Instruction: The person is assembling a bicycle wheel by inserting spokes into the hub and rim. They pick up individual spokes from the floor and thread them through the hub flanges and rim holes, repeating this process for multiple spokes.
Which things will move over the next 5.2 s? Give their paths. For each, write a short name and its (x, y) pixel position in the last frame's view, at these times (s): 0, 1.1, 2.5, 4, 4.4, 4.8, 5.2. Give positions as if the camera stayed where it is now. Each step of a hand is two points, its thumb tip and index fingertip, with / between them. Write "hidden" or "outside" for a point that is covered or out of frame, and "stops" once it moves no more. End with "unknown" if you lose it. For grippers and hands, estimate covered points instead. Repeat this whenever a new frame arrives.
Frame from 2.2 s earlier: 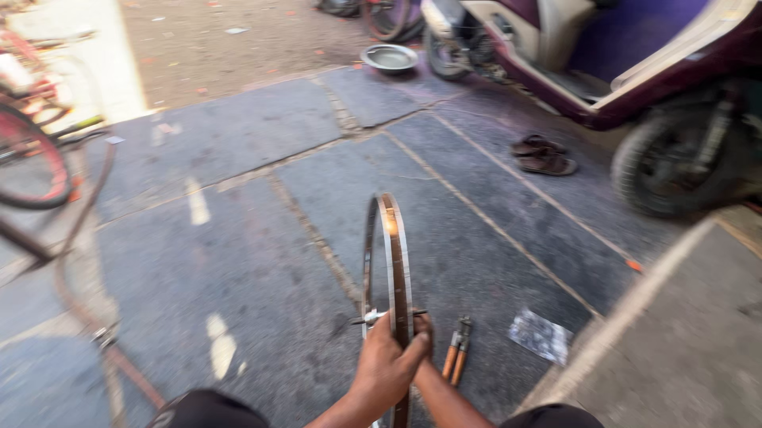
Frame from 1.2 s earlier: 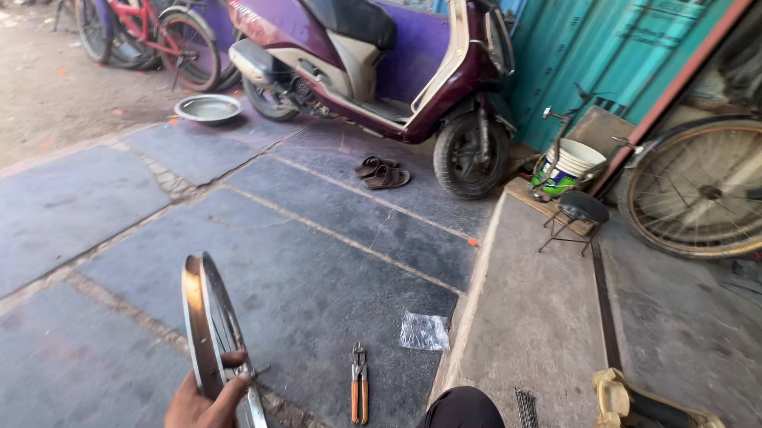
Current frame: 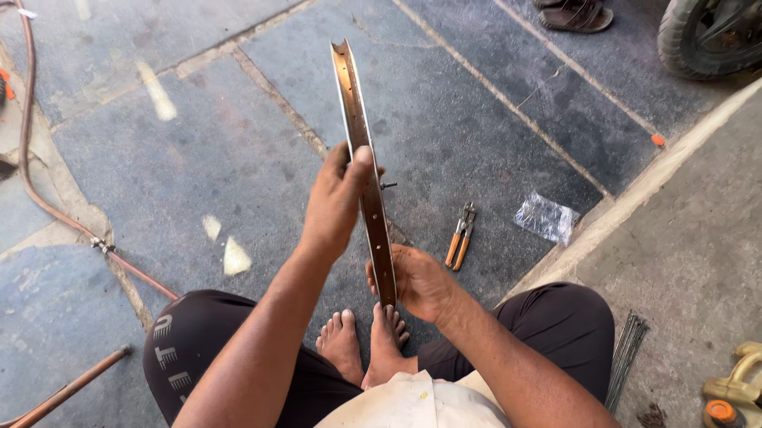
bicycle wheel rim with hub and spokes: (368, 181) (392, 201) (417, 210) (411, 212) (406, 214) (395, 214) (388, 215)
left hand: (373, 157)/(367, 146) (380, 226)/(372, 230) (452, 253)/(435, 232) (448, 257)/(441, 236) (451, 253)/(441, 237) (449, 253)/(439, 234) (430, 252)/(420, 236)
right hand: (386, 249)/(374, 257) outside (444, 232)/(450, 225) (436, 228)/(426, 198) (429, 223)/(428, 190) (427, 227)/(419, 189) (446, 212)/(455, 197)

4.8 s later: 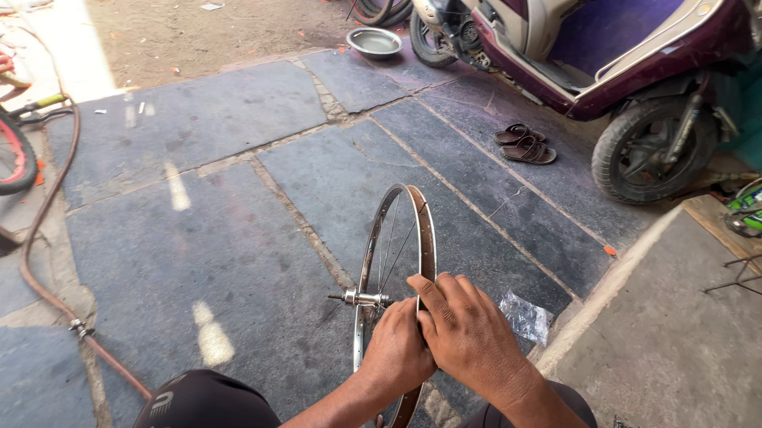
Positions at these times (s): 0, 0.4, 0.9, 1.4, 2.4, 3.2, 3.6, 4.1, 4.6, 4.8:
bicycle wheel rim with hub and spokes: (394, 297) (387, 299) (362, 288) (364, 282) (380, 283) (371, 292) (383, 291) (411, 297) (406, 303) (406, 304)
left hand: (439, 335)/(430, 318) (423, 333)/(414, 319) (391, 314)/(382, 302) (383, 294)/(379, 280) (402, 320)/(372, 265) (381, 324)/(375, 324) (383, 312)/(372, 322) (442, 329)/(421, 316) (440, 330)/(431, 317) (442, 333)/(431, 317)
right hand: (422, 308)/(415, 276) (433, 302)/(440, 289) (378, 319)/(387, 304) (367, 353)/(363, 365) (396, 323)/(381, 334) outside outside (466, 318)/(471, 304) (435, 315)/(438, 304) (436, 314)/(439, 303)

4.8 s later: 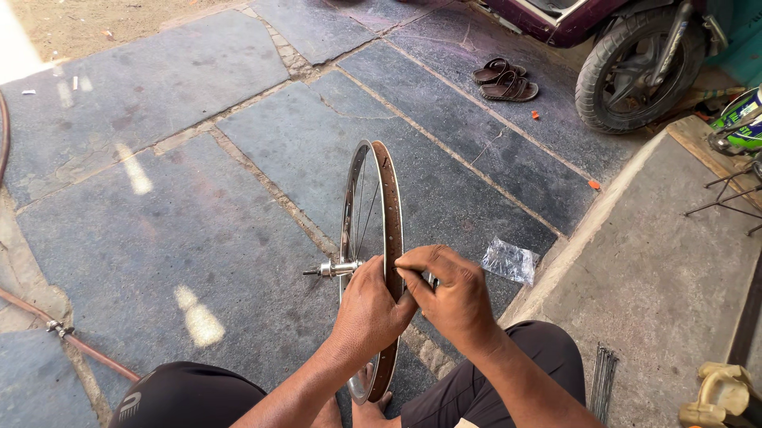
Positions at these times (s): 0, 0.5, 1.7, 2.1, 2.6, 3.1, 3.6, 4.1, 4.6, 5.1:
bicycle wheel rim with hub and spokes: (370, 264) (368, 265) (353, 273) (374, 264) (368, 260) (366, 263) (369, 264) (367, 264) (356, 253) (340, 246)
left hand: (411, 288)/(399, 273) (413, 292)/(398, 281) (430, 296)/(417, 283) (437, 318)/(416, 293) (428, 293)/(405, 288) (433, 305)/(410, 294) (426, 294)/(401, 283) (417, 287)/(398, 275) (395, 268)/(375, 264) (365, 247)/(355, 228)
right hand: (401, 271)/(403, 260) (385, 268)/(412, 266) (408, 280)/(389, 255) (409, 262)/(420, 249) (358, 284)/(363, 279) (362, 294)/(369, 288) (371, 295)/(381, 288) (371, 286)/(382, 281) (368, 286)/(371, 291) (362, 316)/(349, 324)

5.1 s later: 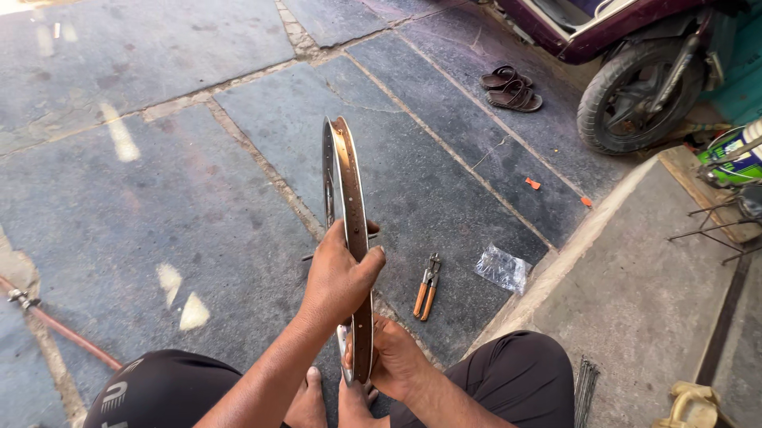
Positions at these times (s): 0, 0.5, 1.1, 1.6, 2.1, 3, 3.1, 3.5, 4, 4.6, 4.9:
bicycle wheel rim with hub and spokes: (350, 247) (345, 238) (367, 242) (353, 229) (328, 260) (387, 264) (388, 265) (385, 266) (381, 267) stops
left hand: (378, 251)/(367, 230) (370, 237)/(359, 220) (397, 329)/(366, 243) (364, 281)/(354, 279) (370, 350)/(378, 359) (426, 289)/(406, 288) (426, 289)/(410, 286) (425, 294)/(412, 284) stops
right hand: (367, 320)/(351, 327) (373, 315)/(355, 317) (388, 279)/(366, 289) (574, 344)/(579, 343) outside (475, 299)/(469, 283) (443, 285)/(444, 276) (423, 286)/(426, 277) (419, 283)/(421, 272) (416, 283)/(421, 271) (416, 286)/(427, 280)

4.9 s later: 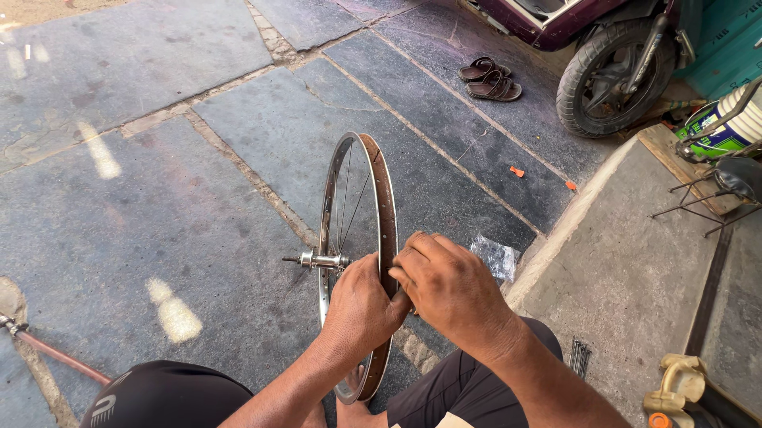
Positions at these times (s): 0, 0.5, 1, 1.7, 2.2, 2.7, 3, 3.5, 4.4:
bicycle wheel rim with hub and spokes: (357, 262) (359, 261) (358, 261) (361, 262) (366, 256) (358, 253) (348, 253) (329, 238) (337, 219)
left hand: (406, 287)/(393, 276) (404, 292)/(392, 279) (411, 296)/(397, 277) (413, 293)/(402, 278) (438, 287)/(418, 283) (429, 275)/(401, 263) (401, 263)/(381, 257) (355, 235)/(349, 223) (369, 282)/(359, 252)
right hand: (393, 275)/(403, 268) (390, 263)/(392, 248) (393, 270)/(380, 244) (390, 274)/(381, 245) (352, 287)/(380, 271) (362, 296)/(376, 281) (382, 291)/(367, 298) (361, 301)/(347, 308) (379, 273)/(361, 287)

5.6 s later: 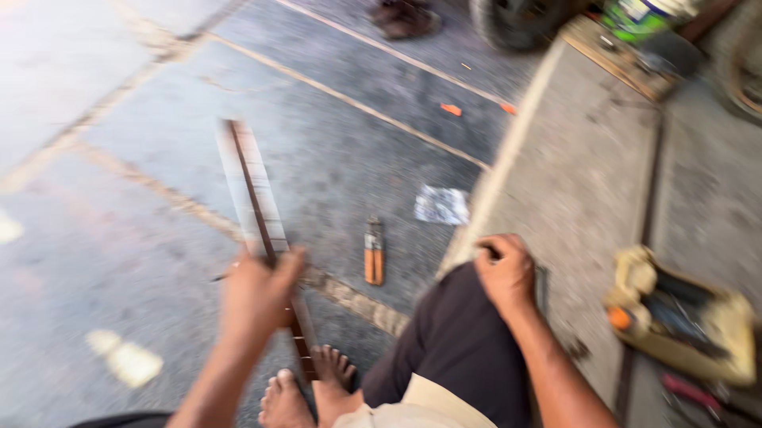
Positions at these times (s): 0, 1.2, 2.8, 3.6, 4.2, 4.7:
bicycle wheel rim with hub and spokes: (267, 247) (267, 266) (267, 271) (304, 251) stops
left hand: (300, 252)/(284, 272) (324, 273)/(309, 264) (335, 276)/(320, 264) (365, 282)/(346, 283) (362, 281)/(342, 283) (361, 277)/(345, 277)
right hand: (485, 249)/(481, 245) (306, 266)/(305, 258) (299, 266)/(275, 233) (341, 273)/(329, 264) (290, 286)/(307, 287) (303, 284)/(314, 283)

